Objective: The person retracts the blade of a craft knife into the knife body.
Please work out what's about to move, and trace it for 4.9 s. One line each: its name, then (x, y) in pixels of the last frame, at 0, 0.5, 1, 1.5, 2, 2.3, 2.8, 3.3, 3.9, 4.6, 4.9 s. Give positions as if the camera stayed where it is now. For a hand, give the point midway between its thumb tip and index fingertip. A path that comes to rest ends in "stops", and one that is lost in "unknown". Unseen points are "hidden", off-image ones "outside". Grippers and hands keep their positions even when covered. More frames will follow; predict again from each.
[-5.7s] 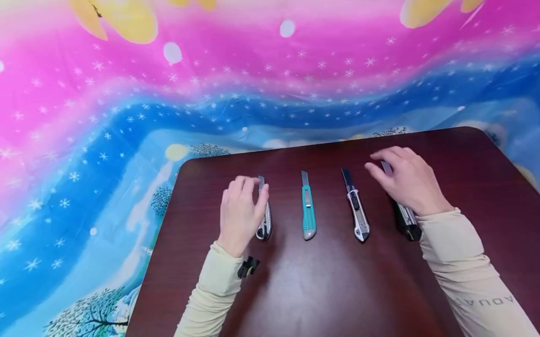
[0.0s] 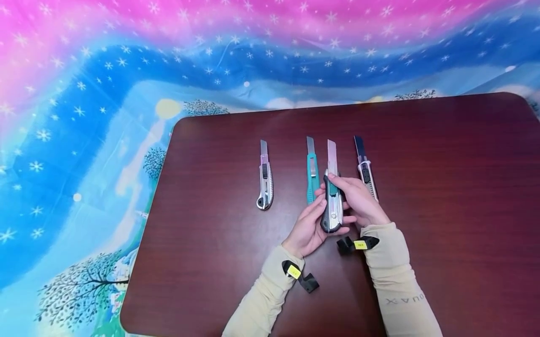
left hand: (335, 197) (336, 198) (337, 198) (336, 198) (338, 198) (341, 200) (346, 205) (344, 203) stops

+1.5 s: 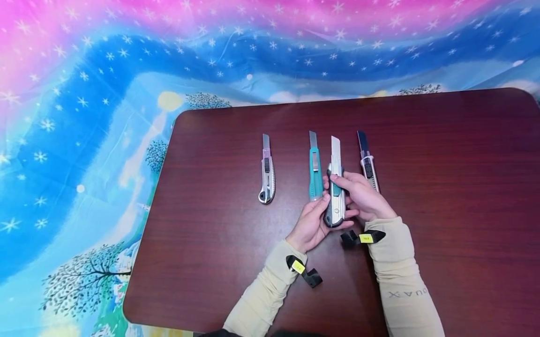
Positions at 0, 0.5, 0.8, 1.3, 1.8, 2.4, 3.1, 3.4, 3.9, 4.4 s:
left hand: (339, 193) (341, 194) (344, 196) (349, 201) (347, 198) (346, 197) (345, 195) (345, 195) (342, 193) (341, 193)

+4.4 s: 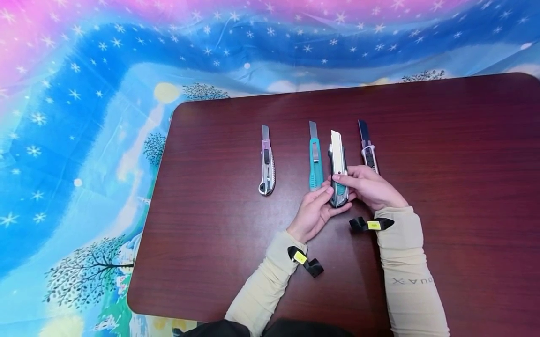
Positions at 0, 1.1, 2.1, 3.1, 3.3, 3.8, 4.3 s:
large green, black and silver craft knife: (338, 169) (337, 169) (336, 169) (338, 167) (342, 169) (353, 166) (412, 158)
left hand: (341, 184) (337, 183) (338, 183) (342, 184) (346, 187) (353, 192) (357, 196)
right hand: (334, 181) (332, 183) (331, 182) (346, 182) (347, 184) (358, 178) (418, 167)

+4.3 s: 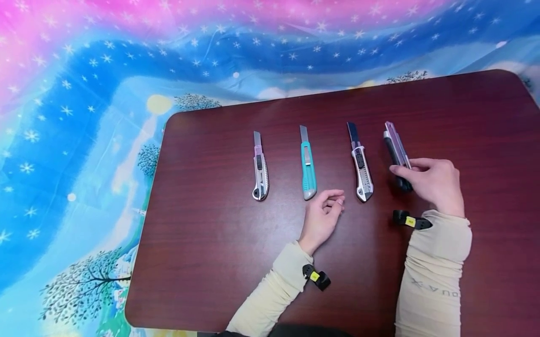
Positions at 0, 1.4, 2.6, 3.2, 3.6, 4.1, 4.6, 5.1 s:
large green, black and silver craft knife: (397, 156) (412, 161) stops
silver craft knife with black blade: (359, 161) (359, 161) (361, 162) (364, 160) (362, 158) (349, 165) (344, 168) (351, 170)
left hand: (347, 196) (372, 191) (366, 190) (368, 188) (362, 188) (347, 190) (346, 192) (351, 196)
right hand: (404, 165) (420, 166) (373, 166) (371, 164) (365, 160) (352, 167) (349, 170) (348, 166)

